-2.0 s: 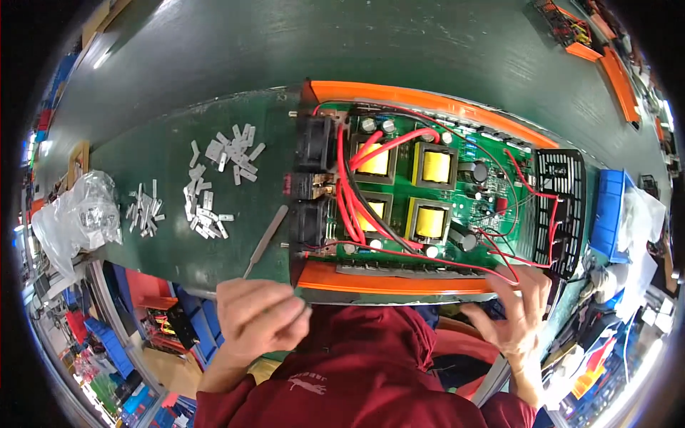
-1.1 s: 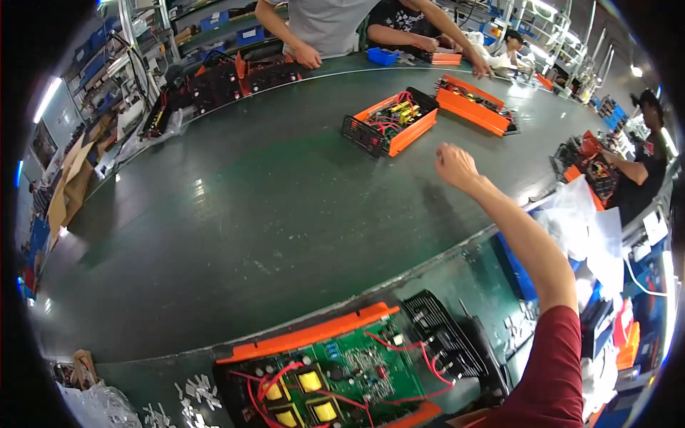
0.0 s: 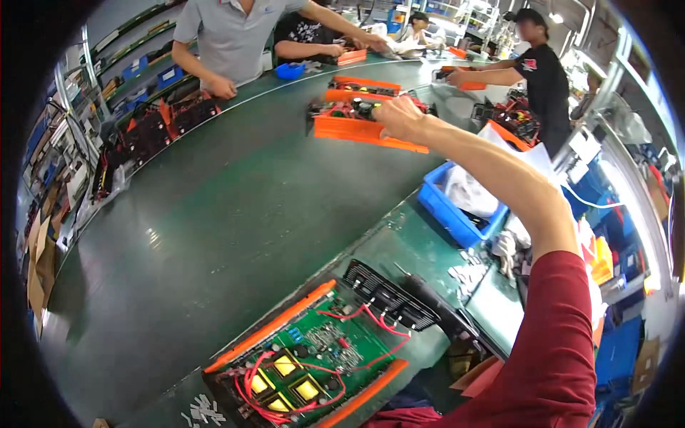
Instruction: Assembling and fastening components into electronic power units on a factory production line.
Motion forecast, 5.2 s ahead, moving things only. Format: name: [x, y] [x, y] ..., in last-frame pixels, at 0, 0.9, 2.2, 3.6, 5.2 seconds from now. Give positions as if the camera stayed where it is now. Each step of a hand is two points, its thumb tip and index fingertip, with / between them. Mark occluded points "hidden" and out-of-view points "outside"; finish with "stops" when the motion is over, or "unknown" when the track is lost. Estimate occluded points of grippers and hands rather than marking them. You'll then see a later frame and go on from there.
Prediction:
orange inverter with open circuit board: [369, 120] [481, 164] [488, 163] stops
metal tweezers: outside outside outside [271, 422] outside
black electric screwdriver: [430, 297] [430, 297] [430, 297] [430, 297] [430, 398]
left hand: outside outside outside outside/[266, 422] outside
right hand: [381, 141]/[386, 125] [471, 166]/[464, 150] [222, 414]/[206, 411] [319, 418]/[313, 410] outside/[424, 419]

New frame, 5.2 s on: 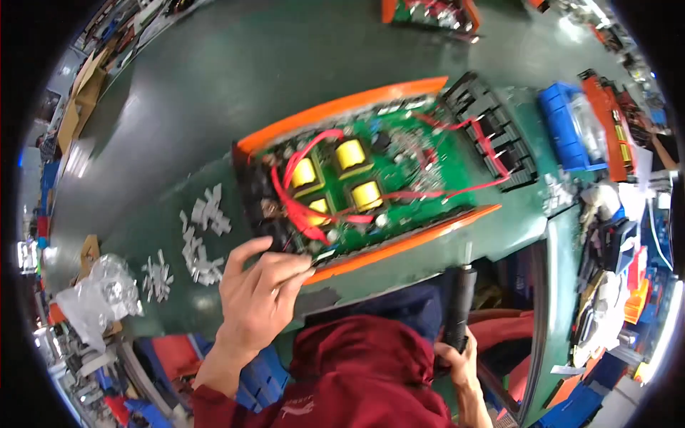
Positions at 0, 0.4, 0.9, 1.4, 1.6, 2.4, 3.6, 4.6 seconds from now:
orange inverter with open circuit board: [430, 13] [430, 13] [430, 13] [430, 13] [430, 13] [430, 13] [430, 13] [335, 23]
metal tweezers: [294, 267] [297, 277] hidden hidden hidden [266, 272] [326, 310] hidden
black electric screwdriver: [458, 308] [372, 328] [371, 335] [370, 343] [370, 343] [372, 346] [532, 244] hidden
left hand: [301, 271]/[298, 266] [309, 272]/[304, 265] [309, 273]/[307, 266] [310, 277]/[310, 265] [310, 277]/[310, 264] [302, 287]/[300, 273] [345, 290]/[324, 295] [420, 302]/[429, 282]
right hand: [440, 341]/[444, 329] [394, 353]/[386, 339] [398, 347]/[373, 356] [403, 345]/[362, 362] [406, 344]/[363, 361] [405, 345]/[363, 359] [530, 267]/[536, 258] outside

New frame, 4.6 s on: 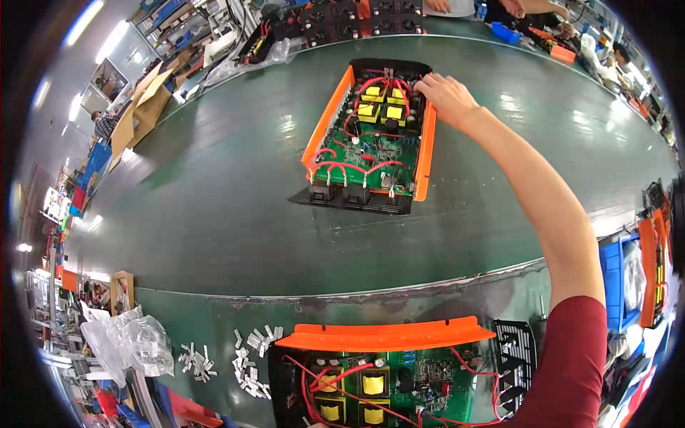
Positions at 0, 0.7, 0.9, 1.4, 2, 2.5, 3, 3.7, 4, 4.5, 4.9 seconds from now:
orange inverter with open circuit board: [391, 383] [391, 383] [391, 383] [391, 383] [391, 383] [391, 383] [391, 383] [391, 383] [391, 383] [391, 383] [354, 298]
orange inverter with open circuit board: [369, 134] [409, 154] [413, 151] [410, 158] [425, 166] [440, 171] [452, 184] [467, 178] [470, 194] [525, 233] [525, 233]
metal tweezers: hidden hidden hidden hidden hidden hidden hidden [202, 380] [210, 383] [192, 387] [196, 348]
black electric screwdriver: hidden [527, 358] [527, 358] [527, 358] [527, 358] [527, 358] [469, 351] [468, 410] stops
left hand: outside outside outside [247, 410]/[241, 400] [223, 392]/[214, 380] [221, 388]/[216, 377] [216, 383]/[208, 371] [221, 384]/[210, 371] [229, 381]/[214, 373] [203, 373]/[190, 364] [195, 351]/[190, 344]
right hand: [432, 100]/[417, 87] [489, 190]/[484, 173] [500, 209]/[495, 191] [491, 259]/[490, 227] [449, 264]/[459, 220] [452, 273]/[457, 221] [410, 399]/[448, 366] [449, 268]/[469, 254] [445, 278]/[463, 271] [400, 398]/[394, 392] [313, 387]/[295, 380]

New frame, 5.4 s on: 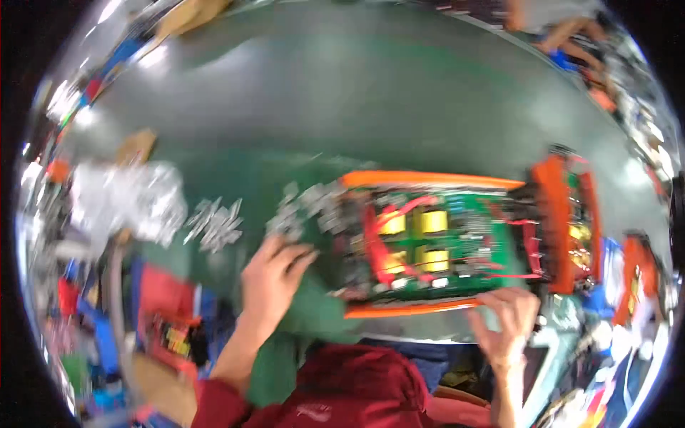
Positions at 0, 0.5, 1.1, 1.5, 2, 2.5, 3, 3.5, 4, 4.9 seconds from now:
orange inverter with open circuit board: [433, 244] [439, 265] stops
metal tweezers: hidden hidden [380, 355] [405, 339] [403, 327] [406, 329] [387, 322] [386, 322] [390, 319] [400, 325]
black electric screwdriver: [541, 324] [541, 324] [541, 324] [541, 324] [541, 324] [541, 324] [541, 324] [529, 319] [485, 358] [423, 371]
small metal clamp strip: hidden hidden [424, 339] [422, 339] [432, 338] [433, 340] [416, 328] hidden hidden [425, 324]
left hand: [299, 261]/[294, 252] [357, 340]/[355, 332] [356, 374]/[376, 321] [411, 339]/[410, 322] [411, 335]/[415, 320] [413, 338]/[416, 323] [398, 328]/[397, 319] [391, 323]/[393, 321] [391, 324]/[395, 325] [402, 325]/[409, 326]
right hand: [469, 314]/[479, 300] [408, 366]/[410, 353] [423, 345]/[425, 328] [424, 347]/[422, 332] [435, 343]/[435, 330] [438, 346]/[435, 332] [508, 330]/[519, 326] [517, 328]/[540, 318] [453, 385]/[466, 375] [427, 397]/[423, 384]

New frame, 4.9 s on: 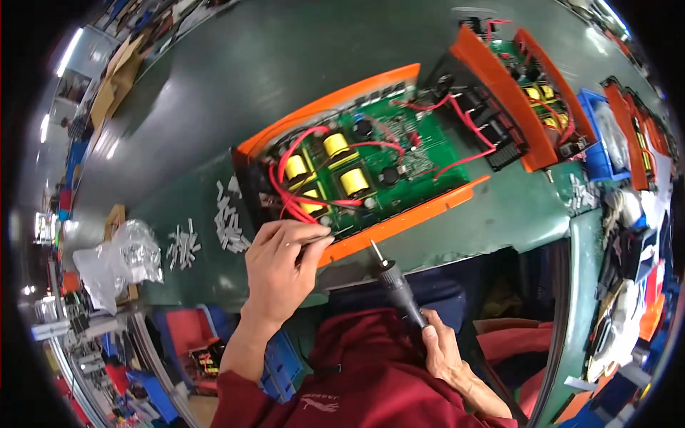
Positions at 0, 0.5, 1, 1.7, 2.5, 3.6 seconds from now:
metal tweezers: [310, 240] [311, 249] [314, 256] [314, 256] [321, 265] [338, 287]
black electric screwdriver: [401, 297] [393, 307] [392, 321] [392, 321] [390, 327] [392, 327]
left hand: [318, 240]/[317, 237] [320, 251]/[316, 243] [323, 254]/[320, 241] [323, 255]/[321, 241] [304, 269]/[307, 241] [323, 280]/[327, 258]
right hand: [417, 329]/[413, 314] [411, 338]/[412, 319] [418, 339]/[401, 341] [409, 341]/[402, 336] [397, 356]/[388, 348] [416, 323]/[373, 346]

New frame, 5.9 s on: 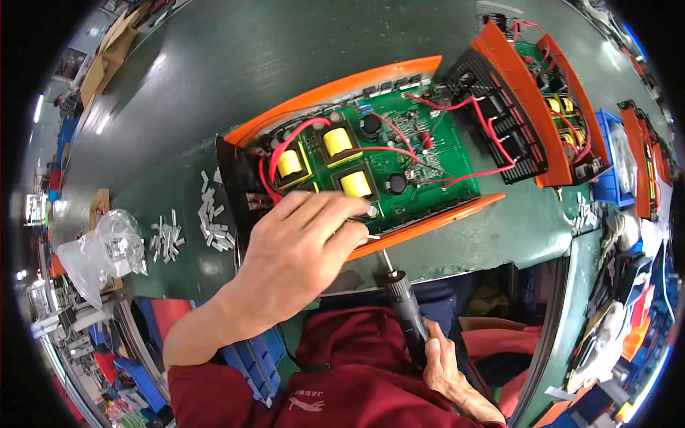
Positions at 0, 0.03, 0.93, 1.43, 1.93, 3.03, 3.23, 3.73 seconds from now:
black electric screwdriver: [408, 318] [409, 317] [405, 324] [405, 325] [406, 328] [433, 313] [448, 311] [406, 315]
left hand: [346, 246]/[352, 233] [348, 244]/[353, 232] [358, 238]/[356, 227] [357, 246]/[360, 235] [360, 247]/[363, 236] [329, 244]/[328, 231] [221, 206]/[219, 197] [198, 211]/[201, 199]
right hand: [431, 340]/[415, 319] [432, 340]/[415, 319] [436, 335]/[402, 341] [438, 333]/[395, 345] [438, 334]/[394, 341] [451, 321]/[425, 331] [467, 324]/[442, 318] [425, 334]/[406, 325]

